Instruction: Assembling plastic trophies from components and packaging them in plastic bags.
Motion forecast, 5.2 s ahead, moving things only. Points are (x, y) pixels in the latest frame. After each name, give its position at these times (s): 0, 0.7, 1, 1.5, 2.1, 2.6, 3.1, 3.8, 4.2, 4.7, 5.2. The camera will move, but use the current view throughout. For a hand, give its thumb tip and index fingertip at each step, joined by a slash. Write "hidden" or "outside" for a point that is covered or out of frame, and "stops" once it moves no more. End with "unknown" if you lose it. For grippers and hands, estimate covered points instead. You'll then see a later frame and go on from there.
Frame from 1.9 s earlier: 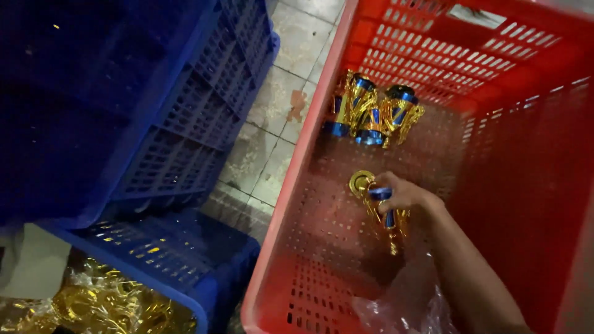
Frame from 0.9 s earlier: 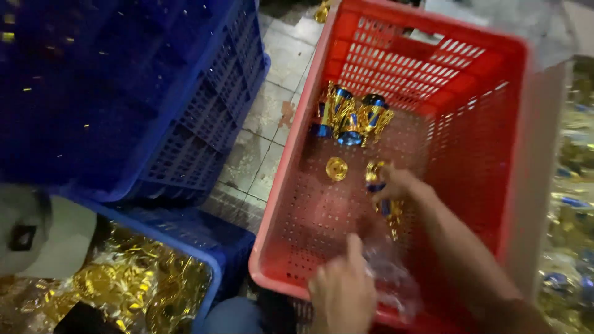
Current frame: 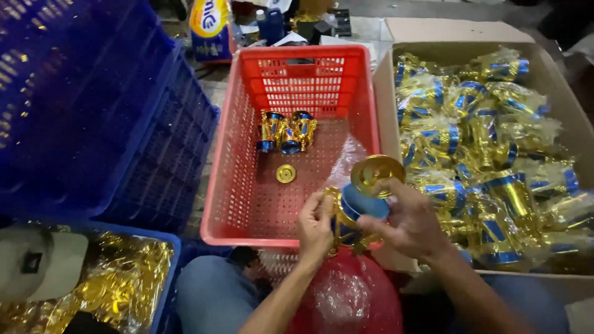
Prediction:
gold and blue trophy cup: (356, 215) (359, 205) (366, 208) (356, 204) (357, 206) (356, 208) (359, 200) (360, 195) (363, 187) (353, 202) (346, 205)
round gold trophy lid: (378, 175) (396, 175) (395, 179) (371, 191) (377, 195) (377, 196) (381, 188) (386, 195) (392, 188) (352, 192) (344, 196)
clear plastic bag: (345, 167) (346, 159) (349, 163) (345, 161) (345, 160) (341, 165) (336, 168) (333, 204) (339, 207) (335, 192) (345, 189)
left hand: (330, 195)/(338, 196) (334, 187)/(340, 191) (338, 190)/(344, 192) (335, 192)/(339, 194) (337, 194)/(340, 194) (340, 192)/(340, 192) (330, 184)/(337, 183) (330, 182)/(332, 178) (331, 196)/(331, 196) (331, 188)/(335, 179) (336, 181)/(337, 183)
right hand: (362, 219)/(372, 194) (405, 180)/(414, 183) (401, 191)/(417, 176) (375, 212)/(378, 189) (376, 219)/(381, 186) (370, 222)/(378, 188) (355, 225)/(383, 166) (347, 221)/(388, 183) (350, 204)/(400, 176) (339, 209)/(346, 184) (338, 214)/(333, 197)

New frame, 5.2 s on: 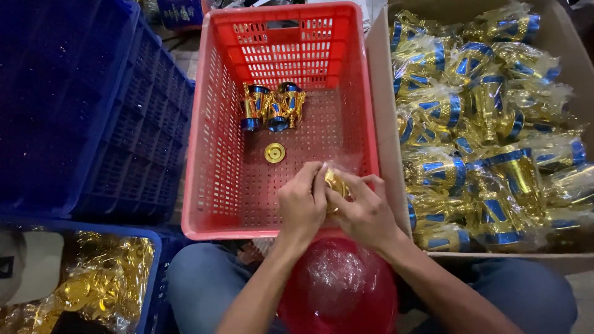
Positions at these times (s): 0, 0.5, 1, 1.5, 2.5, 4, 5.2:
gold and blue trophy cup: (338, 193) (341, 186) (341, 181) (363, 162) (375, 156) (346, 187) (356, 176)
round gold trophy lid: (336, 183) (339, 176) (339, 167) (385, 151) (415, 137) (345, 173) (347, 156)
clear plastic bag: (336, 176) (343, 158) (349, 167) (349, 157) (346, 167) (334, 180) (362, 163)
left hand: (326, 170)/(328, 171) (318, 166)/(318, 171) (342, 180)/(337, 186) (314, 161)/(317, 170) (316, 165)/(319, 177) (316, 164)/(313, 169) (352, 181)/(342, 161)
right hand: (330, 202)/(323, 186) (339, 194)/(335, 175) (344, 190)/(343, 169) (366, 180)/(404, 137) (387, 161)/(416, 128) (327, 199)/(352, 167) (347, 176)/(355, 168)

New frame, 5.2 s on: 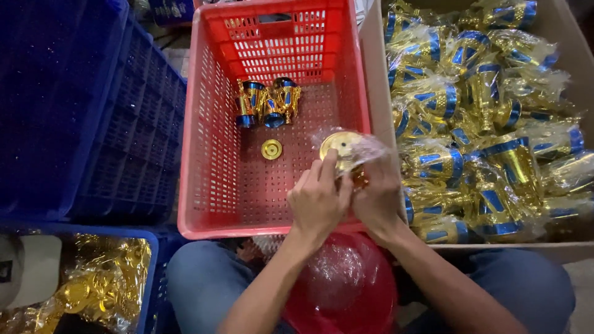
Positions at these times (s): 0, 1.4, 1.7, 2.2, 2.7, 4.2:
gold and blue trophy cup: (351, 169) (347, 163) (337, 178) (360, 225) (344, 237) (339, 222)
round gold trophy lid: (342, 149) (342, 136) (339, 151) (357, 185) (340, 201) (334, 195)
clear plastic bag: (357, 156) (343, 162) (341, 175) (353, 218) (344, 234) (341, 227)
left hand: (347, 174)/(337, 154) (286, 170)/(281, 167) (280, 168)/(283, 171) (297, 185)/(306, 193) (363, 222)/(362, 195) (362, 208)/(374, 175)
right hand: (342, 169)/(350, 161) (396, 149)/(397, 154) (413, 182)/(411, 187) (413, 172)/(398, 187) (349, 196)/(350, 216) (341, 223)/(345, 234)

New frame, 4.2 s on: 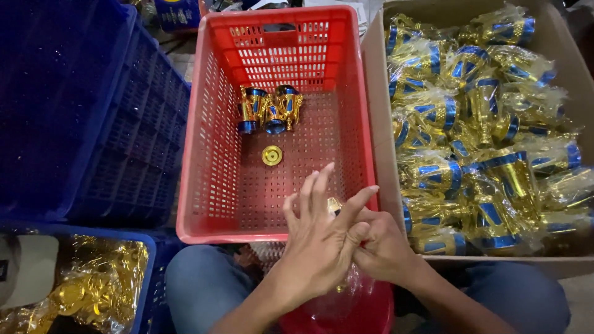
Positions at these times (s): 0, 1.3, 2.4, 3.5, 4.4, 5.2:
gold and blue trophy cup: (338, 232) (347, 234) (351, 229) (341, 205) (343, 227) (347, 231)
round gold trophy lid: (334, 205) (341, 194) (344, 189) (338, 176) (349, 189) (347, 189)
clear plastic bag: (340, 237) (347, 232) (351, 229) (340, 205) (343, 224) (347, 231)
left hand: (361, 219)/(374, 186) (344, 210)/(346, 214) (344, 213)/(345, 214) (317, 180)/(317, 193) (331, 187)/(329, 204) (352, 217)/(346, 215)
right hand: (340, 233)/(344, 244) (348, 221)/(348, 207) (356, 223)/(354, 229) (351, 216)/(363, 228) (350, 216)/(351, 230) (346, 219)/(344, 205)

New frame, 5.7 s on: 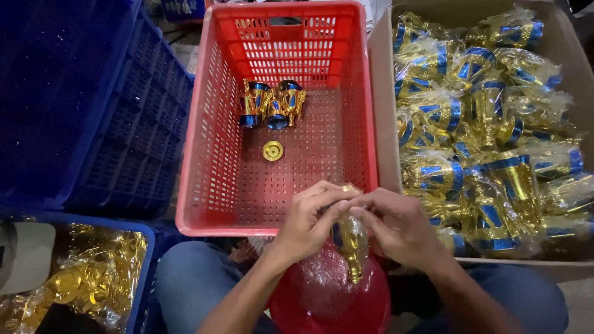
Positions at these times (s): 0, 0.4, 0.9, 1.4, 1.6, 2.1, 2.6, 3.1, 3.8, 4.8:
gold and blue trophy cup: (349, 234) (353, 230) (355, 222) (358, 224) (358, 224) (359, 222) (356, 221) (359, 219) (480, 132) hidden
round gold trophy lid: (349, 190) hidden hidden hidden hidden hidden hidden hidden (479, 110) hidden
clear plastic bag: (349, 230) (355, 222) (354, 215) (359, 219) (360, 217) (358, 216) (356, 215) (360, 213) (481, 130) hidden
left hand: (347, 200)/(357, 195) (349, 191)/(354, 188) (346, 182)/(346, 182) (354, 185)/(350, 188) (355, 183)/(352, 186) (353, 183)/(350, 187) (347, 182)/(342, 186) (346, 188)/(340, 198) (304, 175)/(311, 179) (239, 173)/(250, 182)
right hand: (352, 209)/(344, 207) (359, 184)/(353, 182) (354, 188)/(354, 181) (357, 184)/(356, 182) (363, 191)/(361, 196) (358, 192)/(357, 186) (362, 187)/(360, 190) (350, 238)/(361, 199) (459, 153)/(508, 116) (329, 291)/(334, 270)

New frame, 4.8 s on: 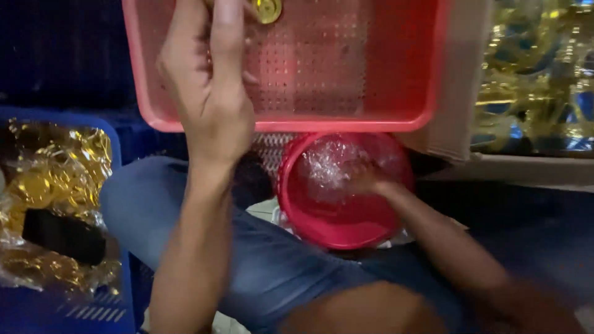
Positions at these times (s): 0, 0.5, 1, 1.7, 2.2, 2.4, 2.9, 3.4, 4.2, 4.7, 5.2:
clear plastic bag: (332, 169) (333, 185) (333, 178) (329, 181) (378, 158) (409, 130) (419, 83) (396, 38) hidden hidden (304, 62)
left hand: (225, 5)/(249, 35) (228, 26)/(251, 9) (272, 53)/(274, 69) (329, 121)/(302, 109) (373, 123)/(357, 125) (366, 76)/(358, 95) (376, 48)/(368, 62) (366, 53)/(366, 45) unknown
right hand: (339, 184)/(344, 163) (327, 167)/(328, 169) (331, 150)/(335, 153) (349, 179)/(349, 178) (448, 81)/(435, 84) (507, 34)/(507, 69) (512, 48)/(521, 45) (428, 91)/(423, 79) outside outside outside

